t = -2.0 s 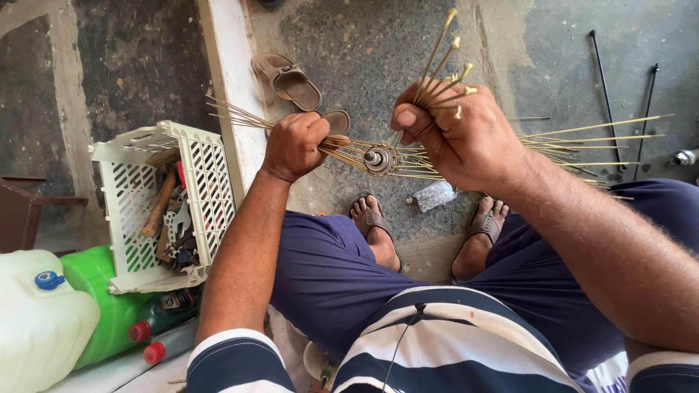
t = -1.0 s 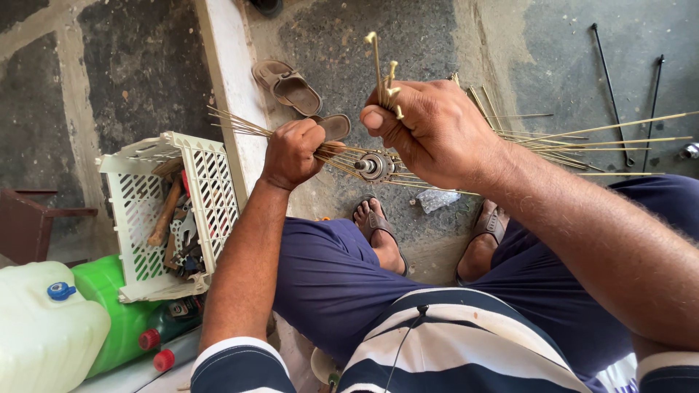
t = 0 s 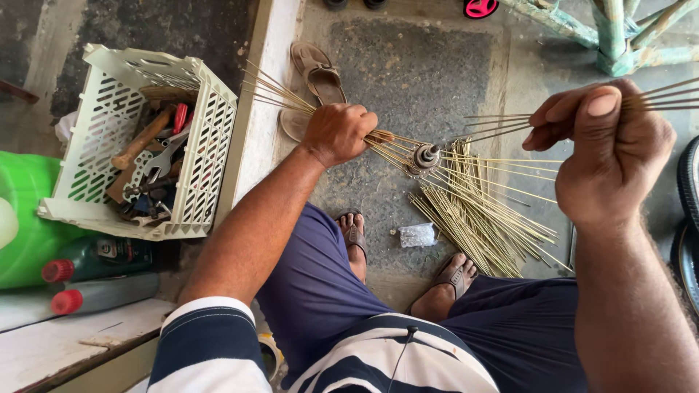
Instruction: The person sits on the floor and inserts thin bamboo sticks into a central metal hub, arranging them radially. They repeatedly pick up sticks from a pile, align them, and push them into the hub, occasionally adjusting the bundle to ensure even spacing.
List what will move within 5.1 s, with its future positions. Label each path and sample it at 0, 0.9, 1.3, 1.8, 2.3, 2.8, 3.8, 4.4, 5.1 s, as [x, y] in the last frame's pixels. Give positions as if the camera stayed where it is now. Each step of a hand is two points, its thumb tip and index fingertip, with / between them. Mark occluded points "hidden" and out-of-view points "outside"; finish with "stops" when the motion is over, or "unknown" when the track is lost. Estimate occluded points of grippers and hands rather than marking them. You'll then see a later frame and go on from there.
metal hub with spokes: [424, 158] [424, 149] [420, 149] [424, 146] [424, 144] [424, 145] [428, 143] [426, 138] [421, 128]
small bunch of golden spokes: [595, 109] [554, 105] [544, 106] [538, 103] [527, 106] [620, 97] [586, 91] [580, 91] [455, 95]
left hand: [372, 126]/[361, 129] [367, 121]/[361, 124] [377, 131]/[358, 126] [384, 126]/[358, 124] [388, 128]/[357, 125] [380, 128]/[357, 125] [375, 123]/[360, 123] [378, 120]/[357, 123] [364, 117]/[353, 118]
right hand: [596, 98]/[558, 122] [502, 95]/[493, 115] [508, 94]/[503, 105] [508, 96]/[490, 121] [495, 100]/[480, 122] [587, 79]/[572, 92] [572, 73]/[533, 94] [561, 75]/[524, 98] [445, 116]/[475, 99]

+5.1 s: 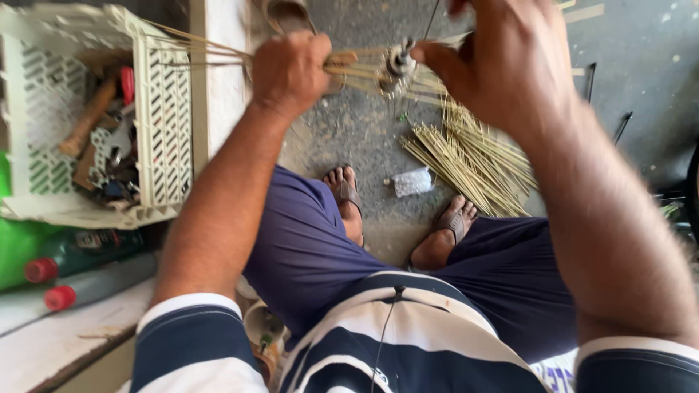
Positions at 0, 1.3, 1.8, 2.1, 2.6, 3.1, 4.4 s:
metal hub with spokes: [399, 66] [387, 39] [393, 55] [395, 62] [393, 65] [396, 55] [393, 53]
thin golden spoke: hidden hidden [601, 22] [594, 6] [526, 40] [459, 72] [498, 18]
left hand: [329, 57]/[316, 60] [318, 54]/[302, 51] [320, 47]/[309, 57] [325, 55]/[311, 66] [320, 53]/[310, 62] [317, 54]/[308, 62] [315, 50]/[308, 54]
right hand: [419, 51]/[457, 23] [430, 159]/[431, 159] outside/[668, 11] outside outside [478, 14]/[476, 28] [449, 32]/[458, 11]

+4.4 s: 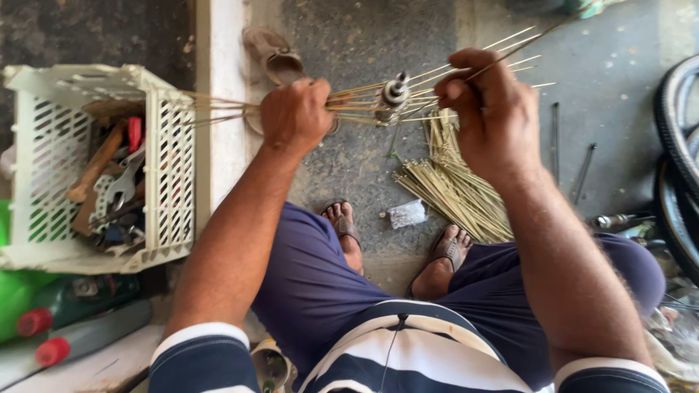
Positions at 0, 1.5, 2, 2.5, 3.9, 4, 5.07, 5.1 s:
metal hub with spokes: [394, 96] [382, 81] [375, 78] [378, 83] [391, 104] [389, 104] [409, 124] [412, 125]
left hand: [325, 97]/[318, 101] [318, 98]/[305, 95] [310, 96]/[297, 93] [317, 92]/[299, 95] [346, 96]/[309, 108] [346, 98]/[309, 108] [405, 86]/[353, 63] [410, 83]/[352, 65]
right hand: [452, 77]/[457, 61] [431, 198]/[434, 198] [440, 199]/[439, 196] [483, 140]/[465, 138] [469, 72]/[482, 77] [466, 74]/[480, 80] [513, 91]/[518, 88] [512, 92]/[517, 88]

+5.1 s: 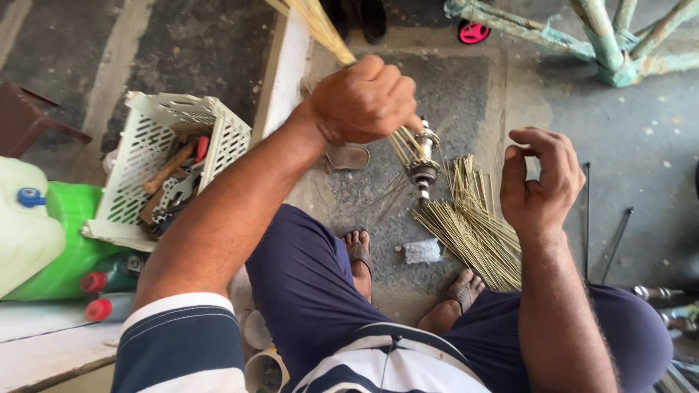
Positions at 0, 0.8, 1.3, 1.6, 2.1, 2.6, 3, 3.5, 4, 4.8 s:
metal hub with spokes: [423, 160] [465, 176] [410, 135] [406, 141] [393, 169] [378, 182] [376, 165] [348, 139] [351, 141] [345, 144]
left hand: [424, 127]/[379, 109] [499, 55]/[454, 72] [358, 51]/[329, 66] [363, 161]/[342, 144] [411, 181]/[406, 154] [425, 167]/[416, 139] [393, 115]/[375, 132] [331, 90]/[333, 103] [324, 92]/[328, 101] [328, 87]/[332, 106]
right hand: [516, 144]/[519, 141] [509, 185]/[418, 166] [428, 220]/[425, 214] [531, 152]/[540, 150] [473, 102]/[485, 97] [460, 81]/[471, 78] [490, 106]/[503, 88] [462, 244]/[474, 240] [455, 244]/[470, 247] [523, 222]/[521, 217]

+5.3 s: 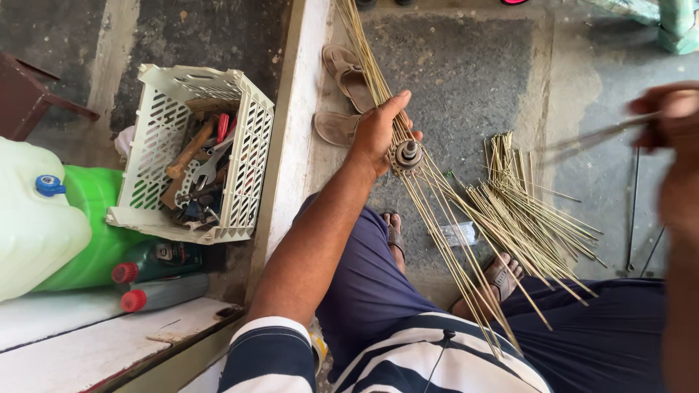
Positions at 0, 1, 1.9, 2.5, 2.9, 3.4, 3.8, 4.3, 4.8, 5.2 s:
metal hub with spokes: [407, 154] [407, 152] [405, 149] [409, 145] [410, 145] [408, 143] [410, 148] [407, 141] [412, 138] [413, 138]
small bunch of golden spokes: [628, 126] [448, 129] [530, 96] [559, 101] [457, 117] [423, 101] [427, 97] [578, 74] [551, 80] [433, 88]
left hand: [403, 94]/[402, 118] [393, 90]/[398, 111] [390, 88]/[395, 109] [386, 85]/[393, 102] [388, 85]/[395, 104] [387, 82]/[396, 98] [392, 84]/[401, 97] [383, 83]/[393, 99] [383, 80]/[393, 99] [383, 80]/[397, 92]
right hand: [676, 112]/[654, 121] [453, 143]/[463, 145] [465, 99]/[463, 91] [607, 83]/[565, 114] [470, 83]/[466, 104] [408, 126]/[420, 116] [407, 125]/[419, 116] [554, 63]/[538, 73] [501, 79]/[494, 91] [454, 62]/[447, 75]

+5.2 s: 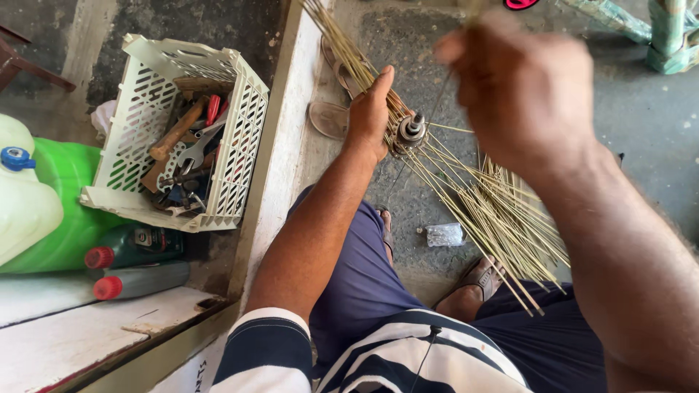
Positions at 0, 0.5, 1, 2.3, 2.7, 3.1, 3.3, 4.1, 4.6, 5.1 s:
metal hub with spokes: [411, 130] [411, 129] [410, 132] [375, 115] [387, 99] [395, 100] [416, 103] [416, 108] [383, 106] [372, 107]
small bunch of golden spokes: [450, 74] [524, 61] [437, 54] hidden hidden hidden hidden hidden hidden hidden
left hand: [385, 68]/[398, 82] [384, 67]/[394, 85] [381, 68]/[393, 78] [320, 80]/[334, 90] [330, 63]/[344, 72] [343, 63]/[357, 74] [366, 60]/[379, 67] [367, 62]/[380, 75] [332, 64]/[348, 75] [322, 68]/[337, 76]
right hand: [476, 47]/[466, 61] [511, 49]/[496, 56] [405, 110]/[425, 87] [478, 229]/[480, 228] [491, 213]/[486, 217] [618, 126]/[611, 131] [659, 55]/[651, 53] [580, 32]/[584, 30] [473, 221]/[475, 223] [477, 229]/[482, 225]

